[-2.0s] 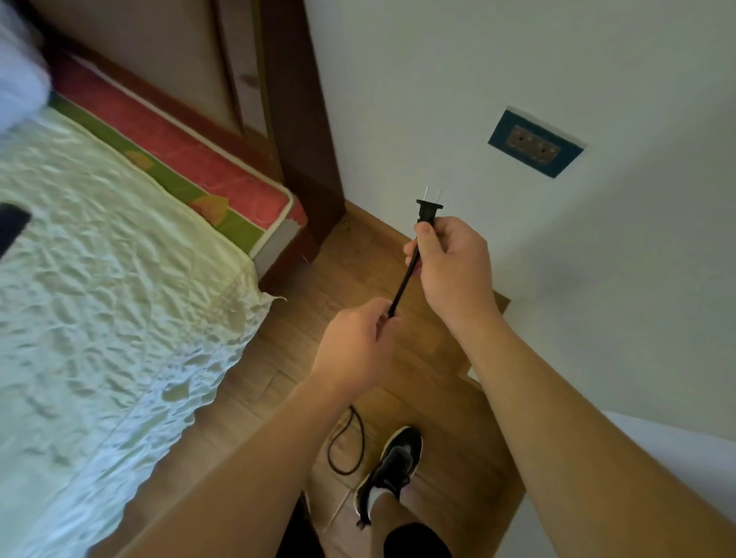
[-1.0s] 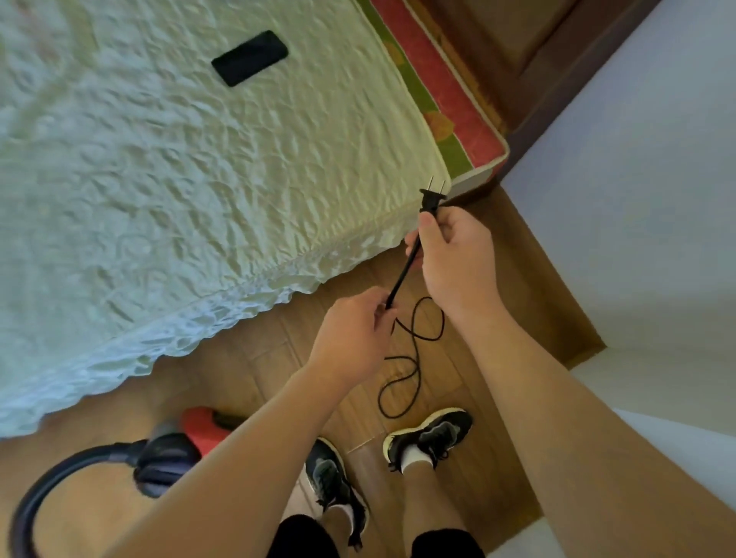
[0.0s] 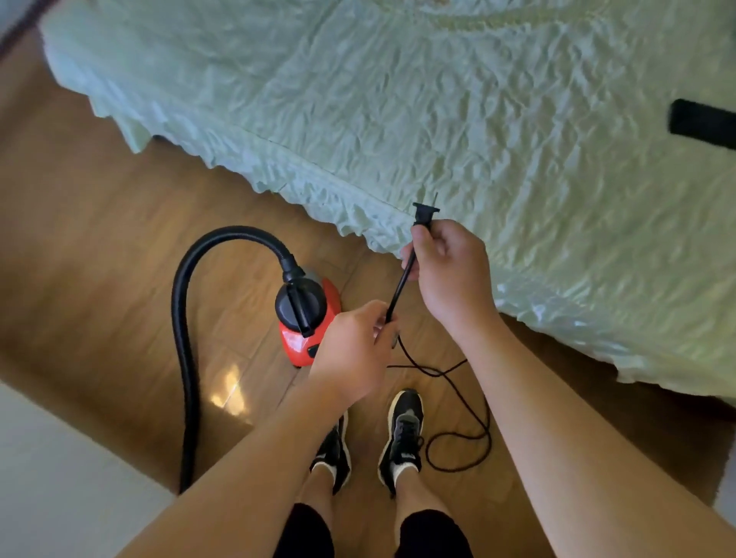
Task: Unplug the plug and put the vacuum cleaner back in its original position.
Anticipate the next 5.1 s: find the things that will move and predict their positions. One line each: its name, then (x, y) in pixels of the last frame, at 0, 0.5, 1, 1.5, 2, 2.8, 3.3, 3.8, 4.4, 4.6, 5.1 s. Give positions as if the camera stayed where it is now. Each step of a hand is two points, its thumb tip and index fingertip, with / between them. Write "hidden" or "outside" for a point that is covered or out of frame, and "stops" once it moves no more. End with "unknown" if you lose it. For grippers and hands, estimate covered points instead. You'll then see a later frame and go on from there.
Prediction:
black power plug with cord: (423, 216) (295, 243) (269, 281) (278, 289) (291, 283) stops
left hand: (393, 322)/(397, 324) (310, 335)/(315, 335) (292, 352)/(298, 351) (299, 346)/(304, 349) (308, 335)/(313, 346) (307, 336)/(303, 351) (309, 336)/(307, 351) (308, 336)/(304, 353) (273, 295)/(276, 293) (268, 280)/(271, 269) (251, 242)/(240, 218)
right hand: (419, 228)/(406, 246) (290, 256)/(288, 271) (269, 298)/(267, 298) (281, 301)/(281, 298) (295, 300)/(292, 292) (295, 300)/(289, 287) (296, 302)/(294, 287) (296, 296)/(290, 302) stops

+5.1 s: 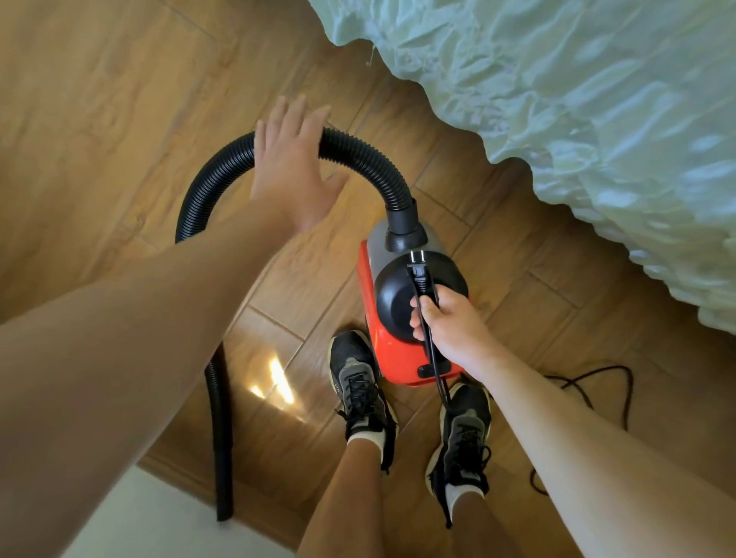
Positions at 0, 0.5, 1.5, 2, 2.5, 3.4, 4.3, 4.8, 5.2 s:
red and black vacuum cleaner: (407, 308) (406, 309) (408, 307) (411, 306) (412, 305) (410, 303) (388, 303) (340, 294) (193, 267)
black power plug with cord: (420, 275) (419, 275) (421, 272) (422, 271) (422, 269) (420, 269) (386, 261) (287, 207) hidden
black ribbed vacuum hose: (219, 173) (218, 204) (308, 234) (308, 279) (320, 304) (312, 268) (312, 256) (222, 196) outside
left hand: (343, 168)/(321, 106) (319, 177)/(305, 147) (303, 289)/(284, 212) (320, 350)/(277, 290) (342, 384)/(300, 332) (329, 313)/(314, 301) (323, 307)/(284, 267) (198, 303)/(77, 239) unknown
right hand: (423, 297)/(410, 309) (423, 298)/(410, 308) (424, 294)/(409, 305) (424, 294)/(410, 307) (424, 292)/(410, 305) (422, 293)/(409, 306) (391, 287)/(375, 298) (313, 256)/(286, 286) unknown

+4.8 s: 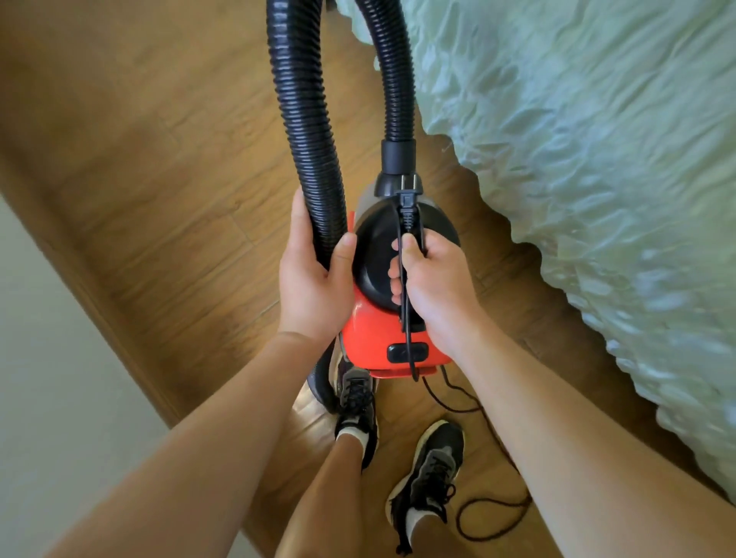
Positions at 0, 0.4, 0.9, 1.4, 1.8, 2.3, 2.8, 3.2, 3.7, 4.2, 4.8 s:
red and black vacuum cleaner: (391, 285) (390, 181) hidden hidden hidden hidden hidden hidden hidden hidden hidden
black power plug with cord: (407, 204) outside hidden hidden hidden hidden hidden hidden hidden hidden hidden
black ribbed vacuum hose: (324, 201) outside hidden hidden hidden hidden hidden hidden hidden hidden hidden
left hand: (341, 238)/(311, 183) (192, 24)/outside unknown
right hand: (408, 235)/(388, 247) (421, 3)/(385, 62) unknown

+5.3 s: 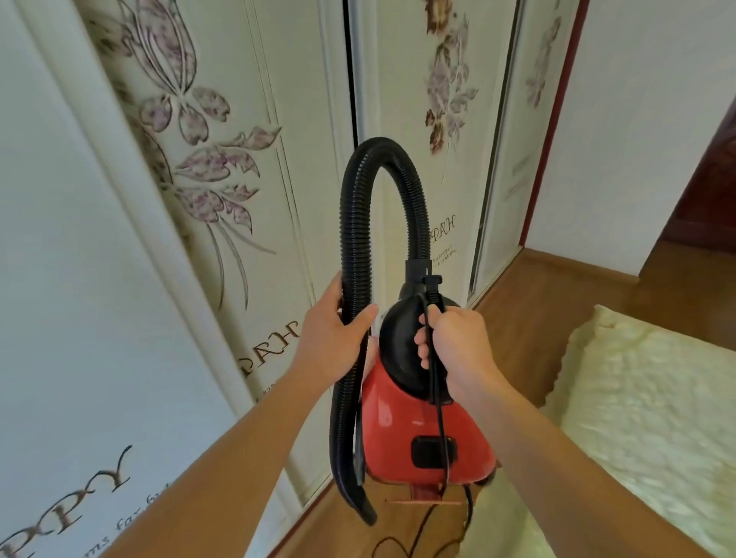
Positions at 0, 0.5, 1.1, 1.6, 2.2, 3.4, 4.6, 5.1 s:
red and black vacuum cleaner: (420, 394) (481, 297) (491, 243) (544, 221) (594, 193) (622, 161) (623, 140) (624, 141)
black power plug with cord: (431, 285) (500, 222) (518, 191) (567, 177) (611, 150) (637, 132) (626, 119) (617, 124)
black ribbed vacuum hose: (357, 282) (438, 222) (476, 186) (525, 172) (570, 150) (604, 133) (602, 122) (600, 128)
left hand: (371, 304)/(366, 274) (451, 240)/(443, 214) (481, 201)/(483, 182) (531, 184)/(533, 167) (576, 161)/(575, 146) (609, 140)/(608, 133) (608, 126)/(606, 121) (606, 131)/(601, 127)
right hand: (430, 310)/(416, 320) (497, 241)/(484, 249) (517, 203)/(504, 213) (565, 187)/(553, 196) (610, 159)/(599, 169) (635, 139)/(627, 146) (627, 124)/(624, 130) (618, 129)/(620, 133)

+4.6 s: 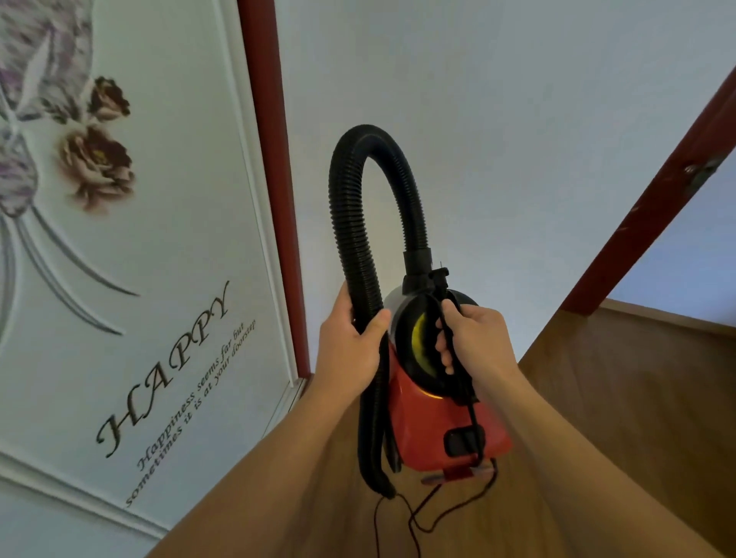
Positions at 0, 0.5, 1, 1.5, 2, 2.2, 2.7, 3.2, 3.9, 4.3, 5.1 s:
red and black vacuum cleaner: (439, 385) (440, 309) (418, 305) (375, 325) (339, 358) (332, 371) (318, 406) (312, 431) stops
black power plug with cord: (439, 281) (421, 240) (373, 263) (322, 315) (296, 368) (295, 388) (295, 433) (291, 455) (296, 456) (297, 451) (297, 446)
black ribbed vacuum hose: (362, 285) (369, 260) (344, 290) (298, 352) (290, 412) (295, 430) (307, 469) (306, 483) (307, 487) (309, 481) (312, 473)
left hand: (384, 308)/(374, 283) (389, 271)/(374, 256) (364, 290)/(363, 290) (316, 341)/(314, 342) (300, 394)/(292, 398) (301, 412)/(293, 417) (307, 450)/(306, 478) (306, 468)/(303, 484) (309, 471)/(306, 482) (312, 465)/(308, 472) (315, 457)/(312, 464)
right hand: (445, 301)/(436, 330) (422, 259)/(427, 278) (381, 275)/(395, 290) (335, 318)/(353, 325) (307, 364)/(324, 361) (305, 383)/(321, 379) (302, 424)/(314, 414) (298, 447)/(308, 439) (301, 450)/(309, 444) (302, 444)/(310, 440) (302, 441)/(309, 438)

